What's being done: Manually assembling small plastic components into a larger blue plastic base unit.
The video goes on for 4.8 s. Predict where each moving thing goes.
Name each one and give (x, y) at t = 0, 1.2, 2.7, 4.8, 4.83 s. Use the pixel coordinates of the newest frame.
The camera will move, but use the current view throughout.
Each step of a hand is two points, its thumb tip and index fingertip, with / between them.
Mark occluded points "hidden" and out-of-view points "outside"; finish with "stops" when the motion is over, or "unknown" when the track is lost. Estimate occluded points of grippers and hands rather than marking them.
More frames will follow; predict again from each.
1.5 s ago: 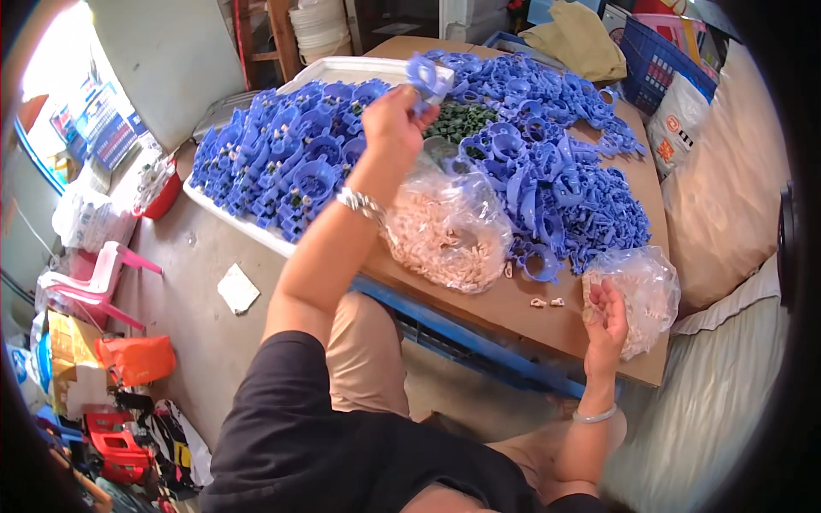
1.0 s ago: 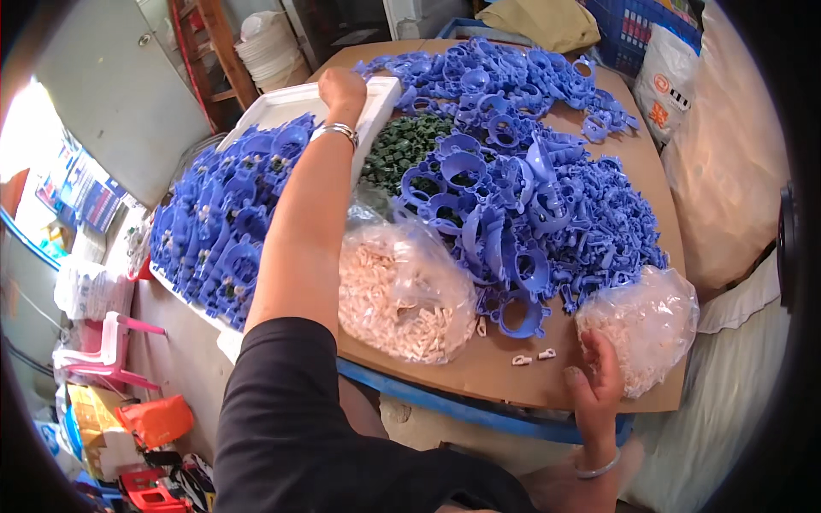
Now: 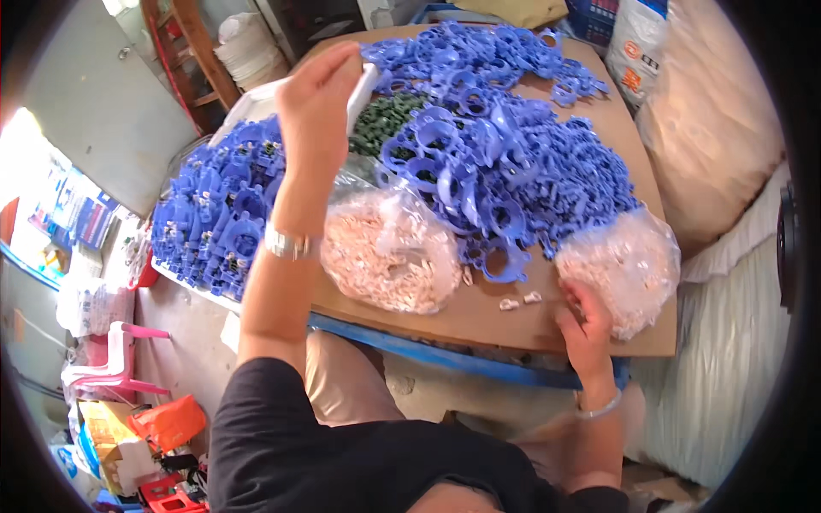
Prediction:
blue ring-shaped plastic base unit: hidden (506, 276) (342, 206) (512, 286) (512, 287)
left hand: (352, 64)/(354, 51) (464, 253)/(508, 290) (320, 253)/(350, 202) (490, 297)/(511, 282) (488, 295)/(510, 281)
right hand: (567, 307)/(568, 283) (546, 297)/(536, 287) (376, 132)/(378, 125) (532, 330)/(526, 318) (532, 329)/(525, 317)

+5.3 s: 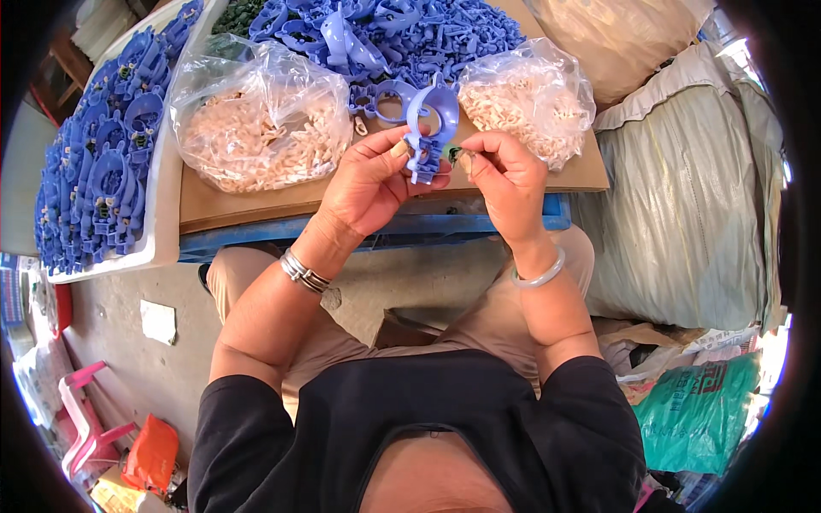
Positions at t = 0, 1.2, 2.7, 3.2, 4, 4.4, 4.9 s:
blue ring-shaped plastic base unit: (431, 131) (443, 148) (448, 115) (433, 103) (422, 121) (440, 132) (438, 136)
small dark green plastic part: (454, 154) (440, 178) hidden hidden (414, 150) (429, 165) (424, 167)
left hand: (406, 147)/(429, 129) (414, 146)/(434, 142) (398, 132)/(421, 124) (397, 119)/(427, 117) (394, 135)/(418, 118) (411, 150)/(427, 128) (406, 144)/(431, 130)
right hand: (474, 152)/(467, 141) (464, 173)/(456, 166) (367, 198)/(347, 183) (278, 128)/(282, 124) (448, 150)/(450, 142) (455, 168)/(446, 160) (454, 161)/(445, 153)

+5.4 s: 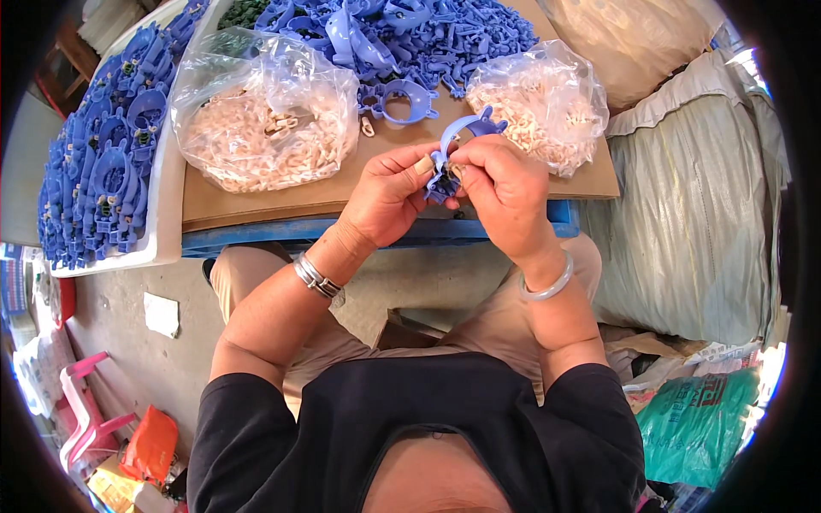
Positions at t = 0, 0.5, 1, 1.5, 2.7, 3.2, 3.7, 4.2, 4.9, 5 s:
blue ring-shaped plastic base unit: (455, 149) (457, 146) (456, 143) (458, 143) (451, 137) (452, 133) (443, 125) (456, 141) stops
small cream plastic part: (449, 167) (449, 161) (449, 163) (449, 165) (444, 162) (442, 175) (433, 160) (445, 162) stops
left hand: (428, 159)/(451, 144) (425, 153)/(454, 143) (428, 159)/(448, 137) (427, 158)/(445, 137) (423, 158)/(444, 135) (425, 160)/(440, 126) (418, 159)/(436, 127) (419, 160)/(441, 135) (421, 156)/(447, 144) (421, 154)/(445, 144)
right hand: (473, 164)/(463, 158) (477, 166)/(465, 155) (468, 167)/(463, 168) (465, 169)/(458, 170) (460, 171)/(459, 162) (453, 174)/(454, 166) (447, 184)/(449, 160) (464, 175)/(460, 162) stops

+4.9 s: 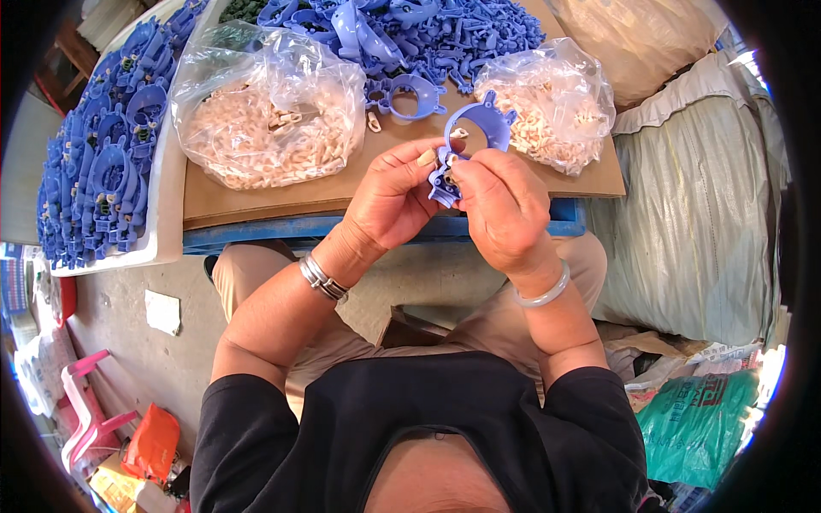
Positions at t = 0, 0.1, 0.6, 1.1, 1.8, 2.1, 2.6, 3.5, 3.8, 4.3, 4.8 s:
blue ring-shaped plastic base unit: (468, 141) (468, 142) (463, 140) (468, 137) (472, 134) (467, 134) (469, 137) (461, 153) (456, 157) (469, 150) (455, 138)
small dark green plastic part: (449, 182) (449, 181) (446, 174) hidden hidden hidden hidden (444, 175) (443, 179) (445, 169) (435, 161)
small cream plastic part: (452, 160) (451, 160) (450, 158) (458, 168) (457, 179) (451, 159) (449, 161) (452, 158) (450, 156) (446, 153) (432, 147)
left hand: (428, 152)/(454, 140) (428, 150)/(452, 140) (425, 151)/(452, 133) (433, 163)/(453, 134) (442, 166)/(452, 132) (430, 155)/(445, 124) (428, 155)/(448, 131) (424, 141)/(458, 148) (429, 147)/(459, 151) (428, 146)/(457, 142) (413, 140)/(444, 129)
right hand: (469, 176)/(464, 165) (471, 177)/(462, 166) (482, 167)/(478, 154) (473, 173)/(474, 164) (473, 175)/(475, 168) (476, 163)/(475, 153) (469, 170)/(463, 158) (471, 182)/(470, 166) (466, 187)/(463, 171) (605, 118)/(608, 102) (558, 103)/(558, 107)

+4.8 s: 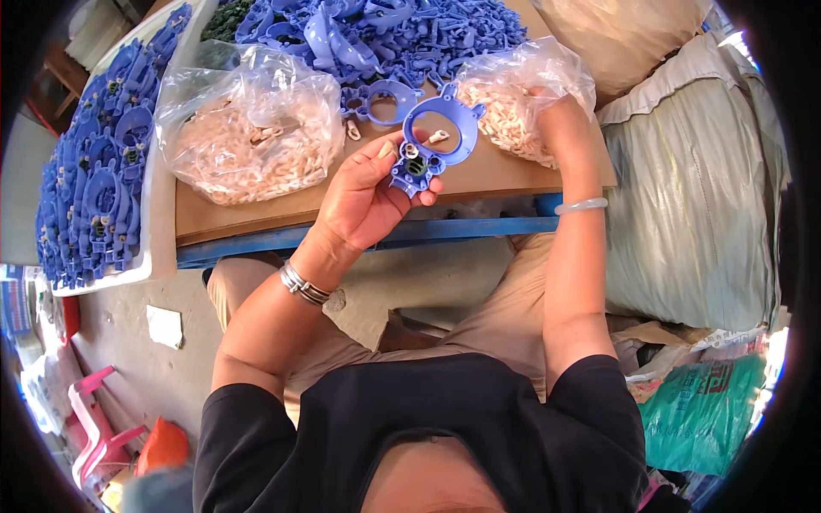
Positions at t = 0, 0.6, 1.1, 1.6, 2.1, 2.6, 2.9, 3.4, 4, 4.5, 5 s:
blue ring-shaped plastic base unit: (432, 141) (420, 128) (416, 128) (421, 130) (429, 130) (431, 131) (428, 127) (428, 129) (431, 131) stops
small cream plastic part: (410, 151) (400, 142) (396, 143) (404, 145) (415, 149) (420, 153) (420, 151) (414, 146) (417, 151) (423, 158) hidden
small cream plastic part: hidden hidden (514, 121) (447, 156) (434, 153) (437, 155) (439, 149) (437, 152) (435, 155) (439, 153) (443, 158)
left hand: (390, 147)/(421, 133) (381, 140)/(411, 126) (380, 138)/(409, 124) (385, 140)/(411, 121) (395, 147)/(415, 124) (398, 152)/(414, 124) (401, 152)/(412, 123) (391, 143)/(413, 123) (392, 147)/(415, 123) (401, 158)/(414, 123) (403, 165)/(422, 130)
right hand: (541, 97)/(541, 101) (557, 80)/(559, 79) (524, 122)/(511, 97) (461, 162)/(448, 144) (452, 169)/(439, 155) (452, 164)/(447, 154) (455, 157)/(456, 147) (457, 167)/(450, 154) (456, 167)/(453, 154) (452, 166)/(456, 158) (458, 160)/(459, 159)

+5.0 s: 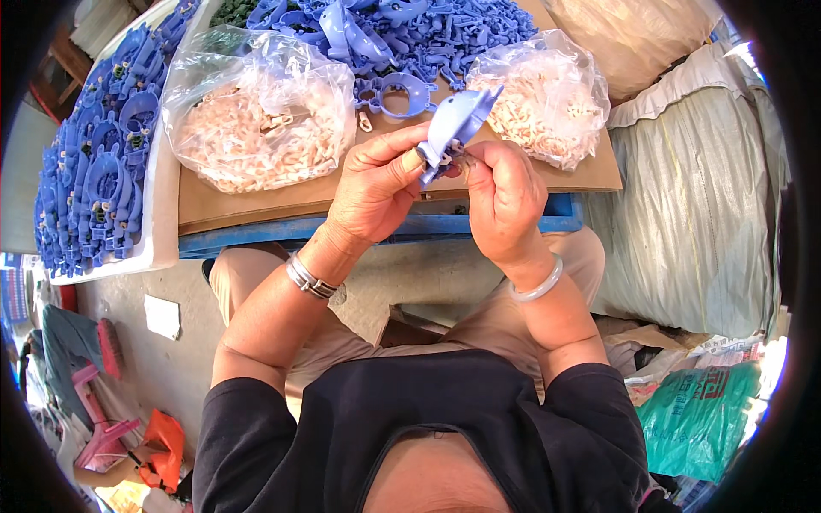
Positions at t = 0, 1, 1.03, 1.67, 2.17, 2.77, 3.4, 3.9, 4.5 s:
blue ring-shaped plastic base unit: (453, 127) (456, 135) (454, 134) (442, 127) (438, 127) (449, 139) (458, 141) (464, 135) (399, 101)
small dark green plastic part: hidden hidden hidden hidden (432, 161) (436, 165) (435, 160) (416, 145) (394, 128)
small cream plastic part: hidden hidden hidden (435, 155) (426, 148) (434, 149) (434, 143) (413, 128) (390, 112)
left hand: (419, 158)/(438, 124) (419, 167)/(439, 137) (419, 168)/(438, 139) (411, 151)/(427, 119) (406, 144)/(429, 125) (413, 140)/(438, 137) (417, 135)/(439, 134) (446, 195)/(450, 148) (375, 119)/(388, 106)
right hand: (473, 155)/(474, 154) (472, 161)/(475, 155) (473, 161)/(475, 156) (464, 155)/(466, 153) (462, 149)/(462, 149) (462, 147)/(483, 88) (490, 127)/(482, 102) (500, 125)/(490, 113) (461, 91)/(457, 83)

